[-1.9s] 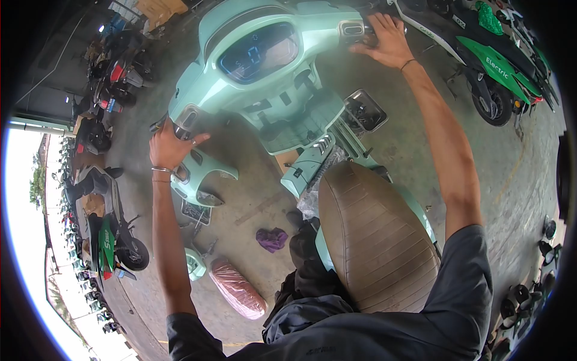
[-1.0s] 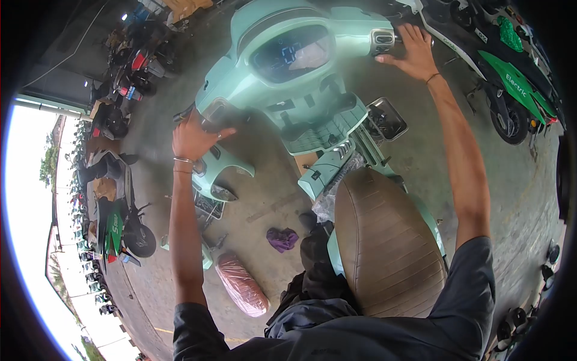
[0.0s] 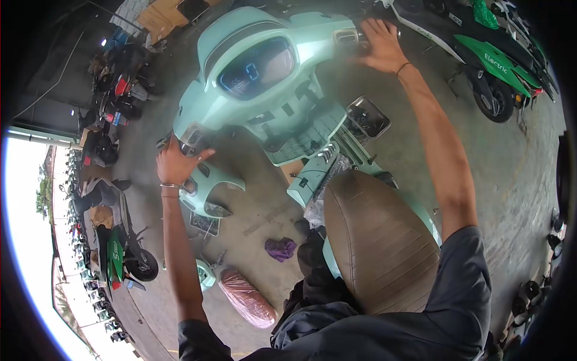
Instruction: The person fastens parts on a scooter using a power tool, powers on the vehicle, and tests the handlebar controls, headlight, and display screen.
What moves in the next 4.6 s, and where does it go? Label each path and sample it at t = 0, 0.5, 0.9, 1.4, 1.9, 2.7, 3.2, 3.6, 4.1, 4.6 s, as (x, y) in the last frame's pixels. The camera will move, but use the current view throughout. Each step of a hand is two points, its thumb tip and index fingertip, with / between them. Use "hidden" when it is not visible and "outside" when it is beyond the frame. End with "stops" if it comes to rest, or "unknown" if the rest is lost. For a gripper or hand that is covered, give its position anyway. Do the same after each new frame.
right hand: (345, 61)/(354, 22) (356, 57)/(359, 23) (348, 62)/(356, 22) (345, 61)/(354, 23) (345, 61)/(356, 23) (344, 60)/(356, 24) (344, 59)/(355, 23) (344, 57)/(356, 24) (350, 55)/(357, 24) (345, 57)/(356, 26)

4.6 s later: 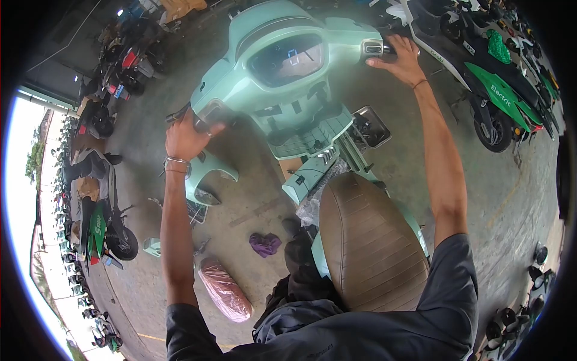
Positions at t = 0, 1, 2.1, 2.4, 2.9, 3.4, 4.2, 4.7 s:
right hand: (368, 66)/(382, 40) (370, 64)/(381, 39) (377, 72)/(386, 36) (378, 88)/(397, 50) (372, 123)/(398, 95) (370, 125)/(393, 104) (373, 120)/(397, 100) (374, 120)/(397, 101)

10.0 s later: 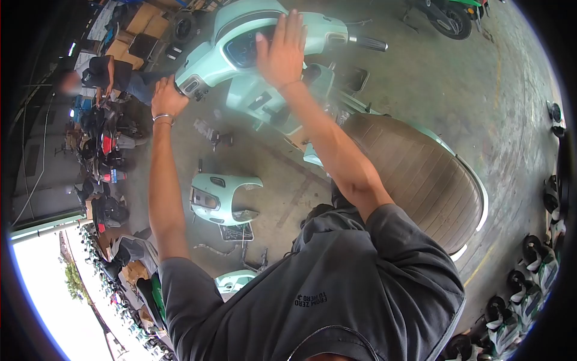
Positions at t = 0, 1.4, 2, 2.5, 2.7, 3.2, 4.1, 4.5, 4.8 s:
left hand: (185, 92)/(173, 76) (185, 91)/(174, 76) (182, 94)/(176, 87) (182, 88)/(174, 80) (182, 88)/(174, 80) (181, 91)/(175, 83) stops
right hand: (252, 44)/(275, 22) (286, 82)/(292, 78) (288, 66)/(292, 55) (298, 65)/(294, 59) (299, 65)/(297, 62) (312, 78)/(317, 78) (362, 54)/(363, 49) stops

